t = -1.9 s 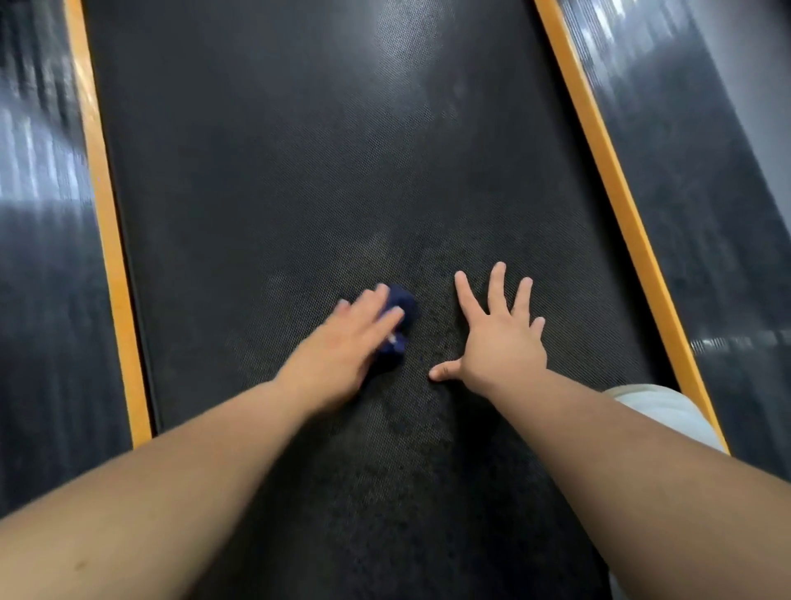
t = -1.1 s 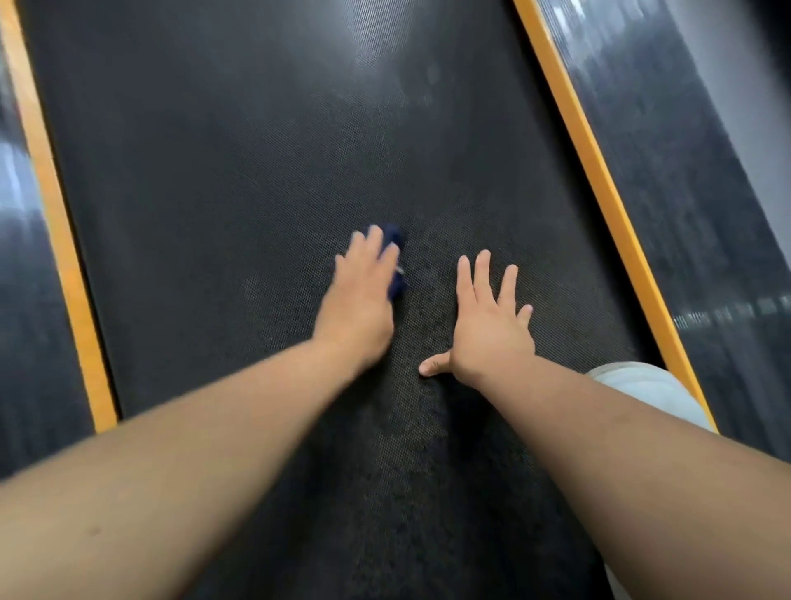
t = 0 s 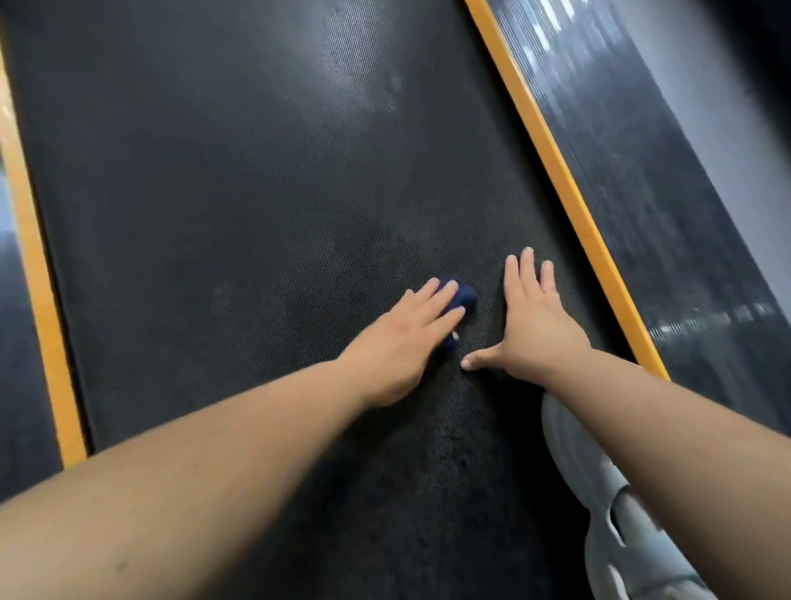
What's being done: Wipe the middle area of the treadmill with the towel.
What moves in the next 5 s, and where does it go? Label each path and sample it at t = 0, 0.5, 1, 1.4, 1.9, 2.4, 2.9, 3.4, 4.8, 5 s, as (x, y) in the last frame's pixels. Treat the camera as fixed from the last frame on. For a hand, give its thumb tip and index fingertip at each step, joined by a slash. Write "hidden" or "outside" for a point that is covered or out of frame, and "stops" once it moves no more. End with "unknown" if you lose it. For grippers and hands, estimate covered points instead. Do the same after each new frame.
dark blue towel: (455, 304) (470, 273) (435, 302) (442, 306) (483, 285) (503, 185) (499, 192) (505, 153) (465, 193) (391, 270)
left hand: (430, 332)/(459, 293) (473, 308)/(486, 260) (354, 309)/(339, 210) (350, 312)/(339, 213) (353, 311)/(339, 213) (371, 300)/(365, 193) (366, 300)/(367, 195) (343, 304)/(348, 211) (341, 306)/(350, 214) (340, 307)/(331, 204)
right hand: (455, 365)/(513, 249) (458, 364)/(513, 250) (430, 313)/(434, 281) (441, 288)/(427, 245) (480, 285)/(500, 237) (512, 182)/(499, 151) (510, 200)/(489, 164) (514, 159)/(487, 118) (473, 190)/(471, 165) (403, 280)/(374, 253)

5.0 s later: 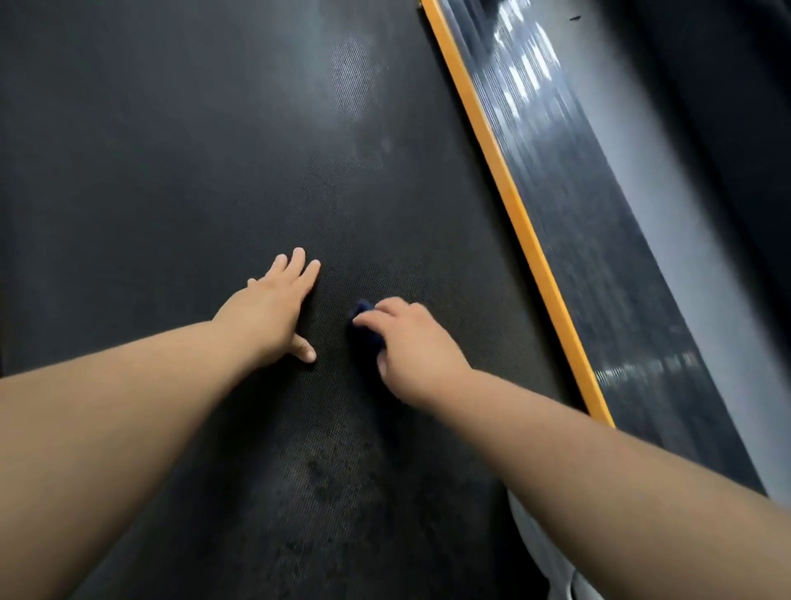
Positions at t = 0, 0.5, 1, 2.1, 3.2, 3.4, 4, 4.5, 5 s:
dark blue towel: (370, 327) (341, 361) (388, 345) (524, 351) (516, 369) (518, 351) (506, 385) (514, 367) (515, 379)
left hand: (315, 358)/(314, 254) (314, 359)/(314, 256) (321, 372)/(316, 276) (323, 404)/(325, 304) (324, 405)/(325, 304) (355, 448)/(336, 346) (349, 495)/(345, 379) stops
right hand: (382, 338)/(354, 308) (342, 366)/(327, 333) (396, 351)/(377, 319) (529, 360)/(510, 324) (541, 380)/(504, 346) (525, 364)/(505, 328) (521, 400)/(492, 368) (531, 379)/(511, 350) (518, 408)/(507, 364)

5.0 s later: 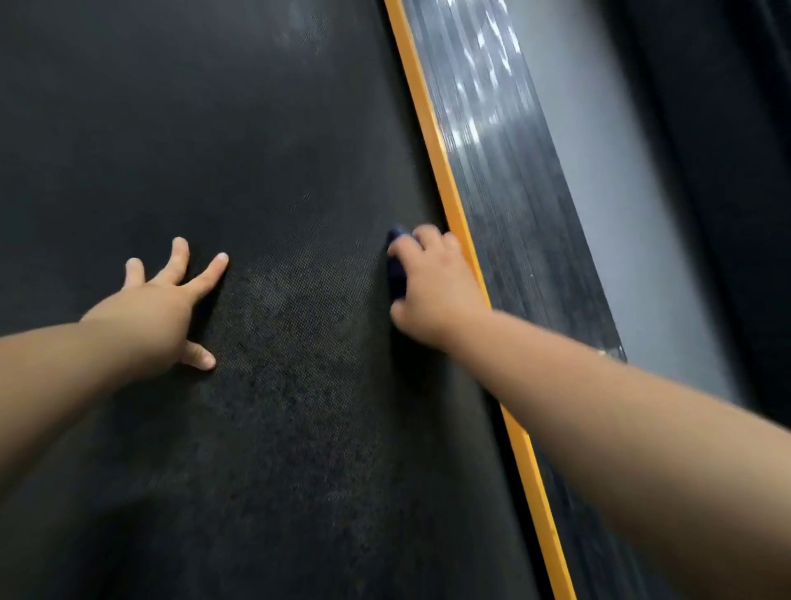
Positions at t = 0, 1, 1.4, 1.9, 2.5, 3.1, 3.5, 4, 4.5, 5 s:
dark blue towel: (399, 265) (358, 267) (397, 224) (314, 301) (334, 253) (308, 251) (318, 307) (296, 304) (274, 330) (262, 355)
left hand: (213, 368)/(223, 250) (221, 358)/(189, 250) (220, 356)/(189, 254) (221, 356)/(189, 253) (221, 356)/(188, 255) (303, 272)/(313, 235) (311, 335)/(331, 308) (278, 321)/(314, 287) (246, 366)/(292, 324) (226, 391)/(282, 362)
right hand: (400, 293)/(394, 250) (356, 294)/(352, 245) (382, 244)/(402, 204) (329, 319)/(316, 295) (328, 269)/(334, 231) (407, 281)/(404, 233) (384, 279)/(401, 232) (382, 279)/(391, 229) (353, 278)/(361, 233) (352, 279)/(355, 238)

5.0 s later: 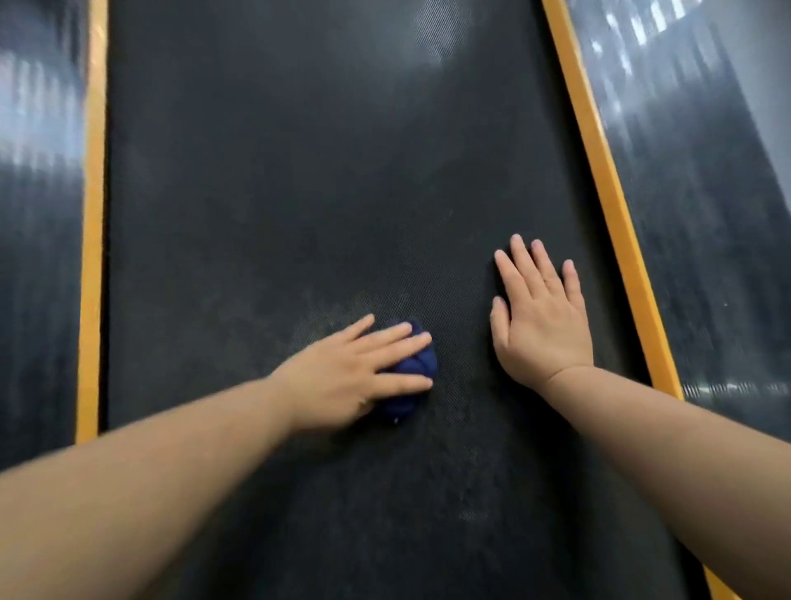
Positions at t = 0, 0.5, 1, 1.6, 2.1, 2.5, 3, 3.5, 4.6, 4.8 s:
dark blue towel: (404, 366) (389, 361) (368, 388) (353, 332) (324, 314) (295, 387) (276, 382) (250, 347) (204, 238) (227, 346)
left hand: (373, 397)/(422, 374) (366, 394)/(412, 360) (347, 426)/(390, 385) (346, 352)/(364, 301) (317, 341)/(329, 290) (291, 424)/(309, 369) (275, 434)/(280, 365) (260, 373)/(255, 316) (200, 264)/(188, 204) (241, 376)/(242, 323)
right hand: (498, 297)/(498, 254) (481, 305)/(472, 262) (431, 324)/(422, 282) (408, 326)/(405, 283) (410, 325)/(404, 281) (413, 334)/(388, 305) (332, 321)/(318, 282) (326, 326)/(320, 285) (312, 332)/(317, 283) (312, 332)/(318, 284)

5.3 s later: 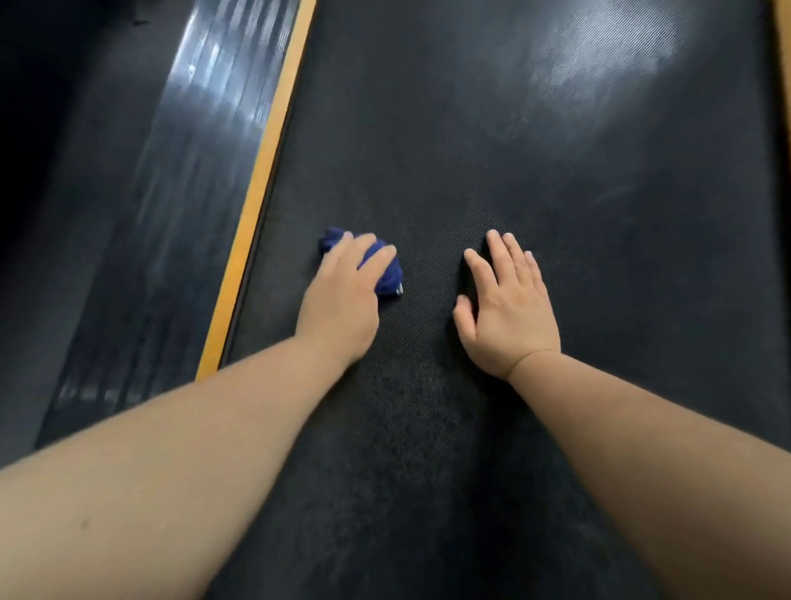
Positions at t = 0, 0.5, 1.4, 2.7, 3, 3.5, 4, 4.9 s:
dark blue towel: (366, 260) (327, 251) (254, 367) (255, 330) (245, 361) (242, 371) (251, 348) (239, 370)
left hand: (364, 288)/(382, 249) (319, 272)/(343, 224) (254, 393)/(262, 315) (177, 405)/(168, 357) (177, 406)/(167, 356) (173, 405)/(162, 355) stops
right hand: (461, 296)/(473, 253) (464, 296)/(477, 254) (392, 314)/(406, 273) (256, 362)/(260, 310) (250, 374)/(250, 337) (240, 384)/(240, 346) (241, 360)/(261, 325) (239, 377)/(242, 348)

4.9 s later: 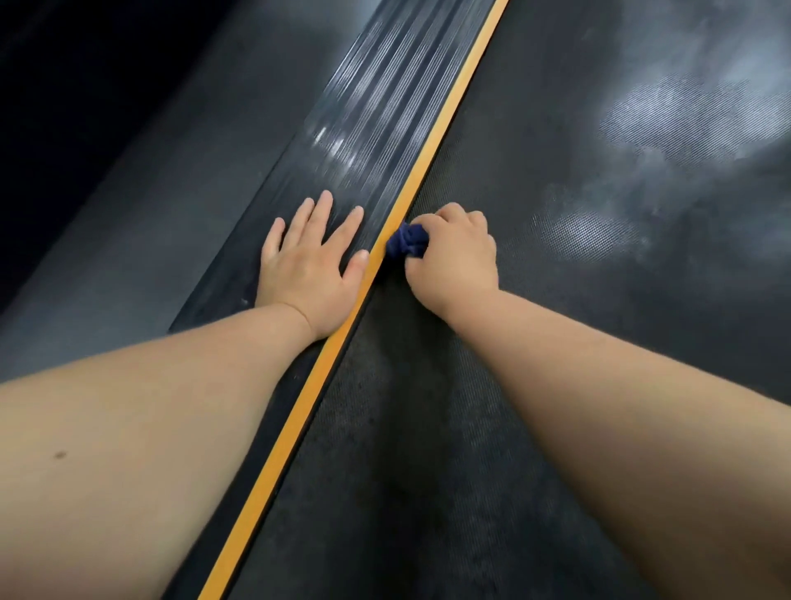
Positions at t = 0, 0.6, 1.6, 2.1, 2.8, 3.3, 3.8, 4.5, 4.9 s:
dark blue towel: (410, 242) (413, 306) (490, 337) (519, 315) (534, 407) (534, 391) (561, 407) (601, 374) (651, 392)
left hand: (359, 247)/(355, 202) (359, 288)/(355, 227) (520, 372)/(522, 322) (518, 333)/(533, 306) (511, 422)/(555, 405) (507, 430)/(556, 412) (529, 453)/(584, 432) (589, 394)/(635, 369) (622, 419)/(702, 365)
right hand: (414, 246)/(415, 225) (423, 315)/(413, 287) (600, 399)/(637, 354) (606, 401)/(629, 355) (614, 403)/(630, 354) (657, 433)/(675, 387) (661, 434)/(676, 388) (667, 437)/(676, 387) (705, 454)/(693, 396)

